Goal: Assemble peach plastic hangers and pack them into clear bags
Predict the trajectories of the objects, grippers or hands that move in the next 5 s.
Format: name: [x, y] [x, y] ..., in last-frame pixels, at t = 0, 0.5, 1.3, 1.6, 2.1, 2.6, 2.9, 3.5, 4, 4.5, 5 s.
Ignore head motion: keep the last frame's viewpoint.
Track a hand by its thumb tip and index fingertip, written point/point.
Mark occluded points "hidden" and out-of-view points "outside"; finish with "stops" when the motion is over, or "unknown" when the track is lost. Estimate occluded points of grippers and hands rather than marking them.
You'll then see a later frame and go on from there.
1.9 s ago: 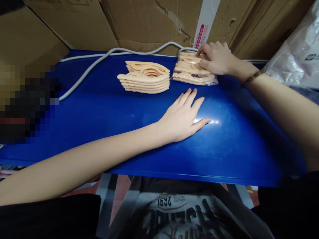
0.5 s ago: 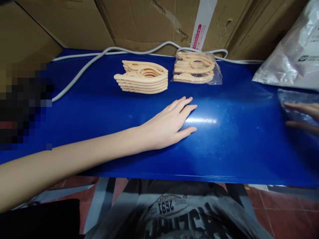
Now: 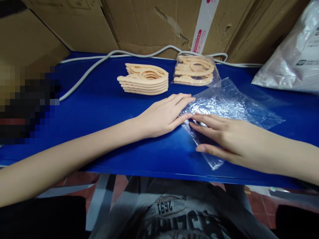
clear plastic bag: [227, 116] [214, 111] [214, 114] [215, 115] [211, 119] [214, 117] [215, 117] [211, 121] [211, 123] [210, 118] [211, 131]
peach folding hanger: [146, 72] [146, 72] [146, 72] [146, 72] [146, 72] [146, 72] [146, 72] [146, 72] [146, 72] [146, 73] [201, 115]
left hand: [190, 115]/[194, 100] [177, 108]/[179, 96] [178, 112]/[178, 95] [183, 123]/[181, 97] [185, 147]/[195, 104] [183, 143]/[192, 100] [181, 144]/[192, 98] [176, 145]/[191, 93] [160, 86]/[153, 42] [150, 79]/[144, 60] [201, 131]/[204, 91]
right hand: [199, 147]/[187, 125] [184, 128]/[175, 105] [181, 175]/[172, 155] [190, 168]/[177, 150] [222, 102]/[223, 96] [221, 97]/[230, 108] [215, 122]/[201, 106] [222, 135]/[201, 112] [232, 121]/[224, 118] [236, 93]/[236, 96] [213, 117]/[211, 103]

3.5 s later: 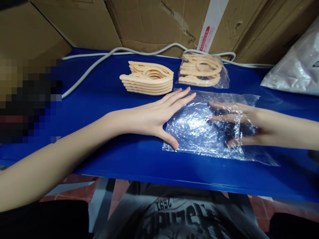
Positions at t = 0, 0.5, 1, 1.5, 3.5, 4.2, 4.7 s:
clear plastic bag: [218, 126] [217, 128] [217, 122] [220, 138] [213, 125] [214, 126] [215, 122]
peach folding hanger: [149, 70] [149, 70] [150, 73] [210, 121] hidden [200, 104] [199, 103]
left hand: [180, 150]/[197, 95] [166, 87]/[159, 39] [155, 79]/[148, 59] [209, 138]/[213, 93] [180, 106]/[181, 96] [181, 114]/[180, 97] [179, 108]/[180, 100]
right hand: [229, 141]/[208, 115] [242, 126]/[231, 122] [246, 97]/[245, 99] [223, 123]/[220, 107] unknown

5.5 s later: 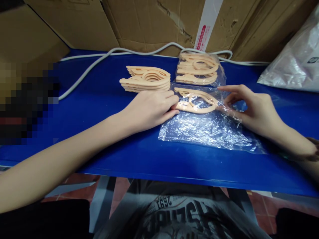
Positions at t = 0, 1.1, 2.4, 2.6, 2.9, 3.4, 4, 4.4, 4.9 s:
clear plastic bag: [210, 120] [211, 119] [225, 108] [225, 108] [225, 108] [225, 108] [212, 123] stops
peach folding hanger: [147, 74] [147, 74] [204, 134] [207, 124] [207, 112] [212, 113] hidden hidden hidden
left hand: [176, 108]/[169, 110] [162, 68]/[151, 46] [214, 165]/[208, 112] [209, 152]/[208, 100] [191, 130]/[194, 86] [196, 129]/[194, 95] [182, 143]/[191, 93] [179, 141]/[185, 99] [180, 140]/[185, 102]
right hand: [218, 108]/[214, 91] [228, 104]/[221, 91] [222, 136]/[212, 120] [224, 126]/[216, 113] [229, 115]/[221, 100] [216, 129]/[212, 97] unknown

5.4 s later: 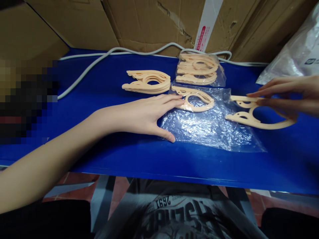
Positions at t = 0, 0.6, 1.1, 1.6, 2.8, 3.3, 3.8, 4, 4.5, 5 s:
clear plastic bag: [209, 121] [208, 118] [208, 117] [209, 115] [208, 116] [207, 116] [208, 116] [208, 117] [207, 117] [224, 127]
peach folding hanger: hidden [239, 126] [224, 129] [204, 128] hidden [191, 124] stops
peach folding hanger: [148, 79] [148, 79] [148, 79] [148, 79] [148, 79] [148, 79] [148, 79] [149, 78] [151, 77] [202, 106]
left hand: [180, 140]/[185, 102] [179, 141]/[184, 101] [178, 141]/[184, 101] [179, 140]/[184, 101] [182, 135]/[185, 101] [181, 136]/[184, 101] [170, 92]/[167, 54] [153, 87]/[145, 64] [156, 85]/[148, 64] [202, 125]/[198, 82]

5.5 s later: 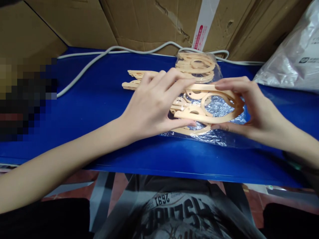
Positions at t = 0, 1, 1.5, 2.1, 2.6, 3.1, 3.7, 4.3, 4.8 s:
clear plastic bag: [212, 126] [207, 117] [207, 116] [207, 114] [207, 111] [205, 111] [210, 121] [210, 121] [206, 120]
peach folding hanger: [190, 97] [190, 97] [190, 97] [190, 97] [190, 97] [188, 98] [189, 108] [189, 109] [188, 107]
peach folding hanger: [189, 127] [189, 127] [189, 127] [189, 127] [189, 127] [187, 121] [194, 135] [195, 135] [191, 133]
peach folding hanger: [208, 104] hidden hidden [199, 99] [192, 96] [190, 95] [190, 105] [190, 106] [189, 104]
left hand: [193, 121]/[196, 83] [165, 94]/[172, 99] [164, 97]/[169, 96] [163, 98]/[157, 104] [161, 98]/[155, 105] [166, 103]/[162, 101] [168, 95]/[167, 97] [169, 100]/[172, 102] [167, 93]/[175, 90]

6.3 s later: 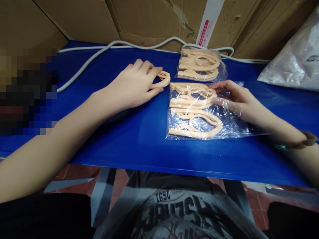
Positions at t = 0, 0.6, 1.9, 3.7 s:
clear plastic bag: [212, 111] [212, 111] [212, 119] [209, 109]
peach folding hanger: [154, 78] [152, 80] [212, 101] [246, 116]
left hand: [164, 87]/[161, 73] [167, 94]/[158, 74] [193, 117]/[200, 80] [186, 143]/[201, 97]
right hand: [209, 101]/[208, 90] [220, 102]/[213, 81] [211, 129]/[212, 83] [244, 132]/[236, 102]

